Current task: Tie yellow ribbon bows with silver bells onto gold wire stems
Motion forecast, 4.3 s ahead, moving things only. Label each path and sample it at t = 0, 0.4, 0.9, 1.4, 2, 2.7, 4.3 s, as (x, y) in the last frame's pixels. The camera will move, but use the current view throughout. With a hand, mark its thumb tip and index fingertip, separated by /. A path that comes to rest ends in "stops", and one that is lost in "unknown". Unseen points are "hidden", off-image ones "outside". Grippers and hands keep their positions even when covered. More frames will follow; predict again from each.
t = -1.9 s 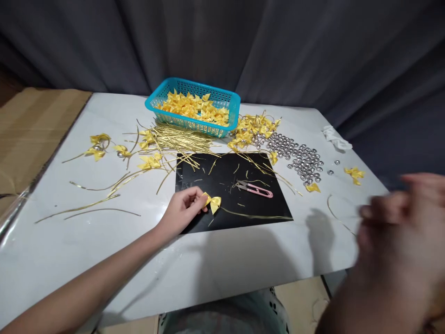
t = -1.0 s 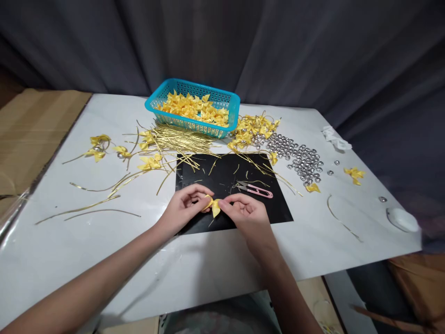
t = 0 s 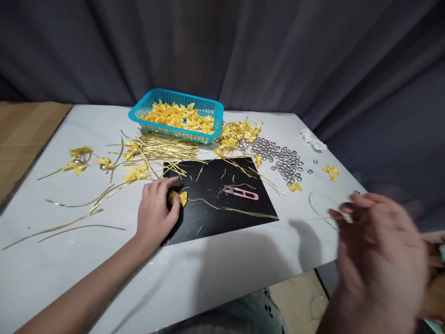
silver bell: hidden hidden hidden hidden (228, 202) (212, 212) hidden
thin yellow thread: (233, 210) (219, 207) (224, 208) (222, 207) (208, 201) (200, 200) (201, 199)
left hand: (180, 194)/(182, 182) (206, 216)/(210, 217) (203, 207)/(201, 213) (209, 212)/(205, 218) (210, 217)/(206, 223) (208, 218)/(207, 223) (210, 219)/(208, 217)
right hand: (359, 201)/(360, 198) (210, 218)/(204, 221) (282, 182)/(274, 177) (291, 182)/(287, 181) (231, 197)/(229, 193) (216, 209)/(215, 210) (208, 215)/(204, 214)

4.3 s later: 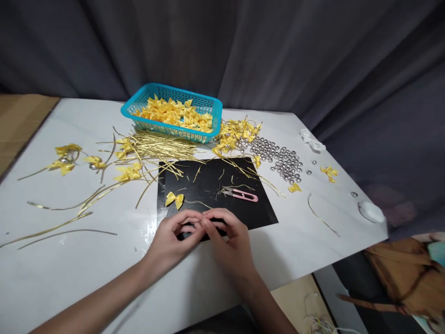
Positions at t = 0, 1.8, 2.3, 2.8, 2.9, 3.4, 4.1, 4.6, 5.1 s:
yellow ribbon bow: (175, 199) (195, 207) (194, 208) (197, 207) (198, 209) (196, 209) (196, 207) (199, 208) (196, 205)
thin yellow thread: (198, 202) (280, 237) (273, 245) (216, 224) (216, 223) hidden hidden hidden hidden
left hand: (208, 224)/(205, 221) (195, 209)/(194, 203) (195, 209)/(193, 203) (197, 212)/(197, 207) (197, 212)/(196, 211) (195, 209)/(193, 213) (196, 208)/(192, 209) (197, 212)/(194, 211) (189, 214)/(195, 213)

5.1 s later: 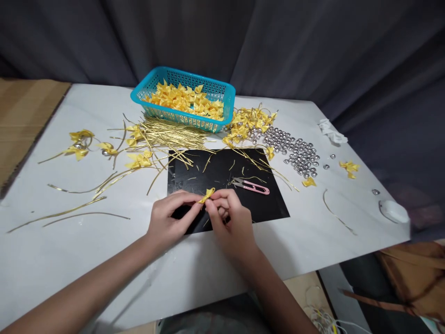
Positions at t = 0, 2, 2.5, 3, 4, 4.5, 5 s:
yellow ribbon bow: (207, 195) (217, 210) (208, 206) (208, 208) (210, 205) (203, 195) (208, 198)
silver bell: hidden (218, 216) (211, 202) (209, 199) (209, 201) (203, 197) (205, 199)
thin yellow thread: hidden (285, 230) (241, 217) hidden hidden (267, 206) (246, 216)
left hand: (201, 203)/(206, 203) (209, 211)/(215, 211) (209, 200)/(204, 207) (209, 204)/(205, 205) (208, 203)/(204, 205) (202, 193)/(199, 196) (203, 200)/(200, 203)

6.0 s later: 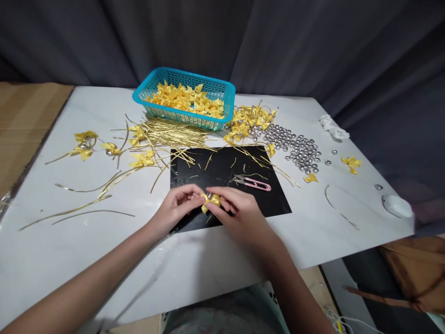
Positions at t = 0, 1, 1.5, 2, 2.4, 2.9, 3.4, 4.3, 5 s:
yellow ribbon bow: (210, 201) (205, 195) (205, 187) (195, 176) (202, 187) (203, 190) (206, 193) (206, 193) (203, 189)
silver bell: hidden hidden (205, 192) (192, 179) (202, 192) (202, 193) (209, 193) (208, 197) (206, 191)
thin yellow thread: hidden hidden (228, 201) (258, 195) (219, 193) (225, 187) (223, 185) (276, 203) (276, 203)
left hand: (208, 197)/(205, 204) (204, 192)/(204, 198) (203, 186)/(202, 189) (191, 174)/(191, 179) (200, 185)/(198, 189) (201, 186)/(199, 189) (207, 191)/(203, 194) (205, 191)/(204, 194) (203, 187)/(201, 190)
right hand: (211, 205)/(208, 189) (211, 201)/(212, 202) (242, 196)/(240, 186) (327, 191)/(336, 181) (227, 190)/(228, 176) (235, 182)/(235, 195) (238, 180)/(239, 178) (214, 182)/(208, 193) (220, 174)/(237, 193)

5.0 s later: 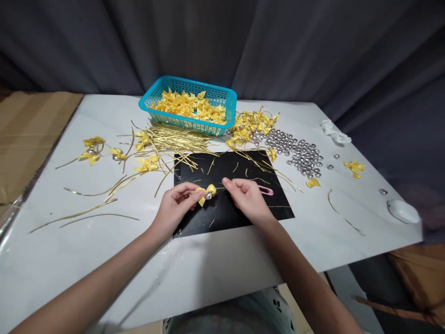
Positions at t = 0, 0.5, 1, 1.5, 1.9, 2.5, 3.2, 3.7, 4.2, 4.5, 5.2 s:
yellow ribbon bow: (206, 193) (207, 194) (210, 194) (205, 200) (205, 199) (211, 206) (212, 199) (206, 206) stops
silver bell: (209, 196) (209, 197) hidden hidden hidden hidden hidden (210, 205) (210, 205) hidden hidden
gold wire stem: hidden hidden hidden hidden hidden hidden hidden hidden (206, 173) (205, 178) (203, 184)
left hand: (206, 192)/(203, 194) (205, 190)/(205, 194) (203, 188)/(205, 189) (209, 198)/(204, 196) (212, 205)/(207, 194) (213, 207)/(211, 194) (211, 203)/(212, 197) (197, 184)/(196, 183) (194, 183)/(200, 186) (183, 188)/(189, 173) (185, 177)/(184, 178)
right hand: (222, 179)/(239, 197) (206, 196)/(214, 202) (207, 197)/(206, 194) (210, 196)/(213, 198) (217, 191)/(219, 199) (224, 187)/(227, 194) (185, 153)/(185, 156) (180, 159)/(179, 161) (198, 184)/(192, 185) (200, 189)/(195, 189) (208, 183)/(205, 184)

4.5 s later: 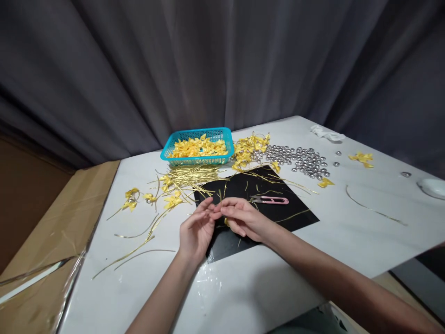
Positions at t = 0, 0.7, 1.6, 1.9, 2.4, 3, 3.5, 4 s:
gold wire stem: (222, 199) (222, 204) (223, 198) (223, 198) (224, 204) (228, 216) (229, 218) hidden
left hand: (207, 212)/(209, 199) (208, 203)/(207, 203) (216, 212)/(211, 206) (220, 215)/(215, 207) (226, 216)/(226, 214) (229, 217)/(230, 218) stops
right hand: (221, 209)/(217, 210) (226, 202)/(224, 205) (227, 201)/(227, 201) (227, 200)/(227, 201) (227, 203)/(228, 205) (231, 219)/(235, 220) (231, 220)/(233, 221) (231, 222)/(232, 223)

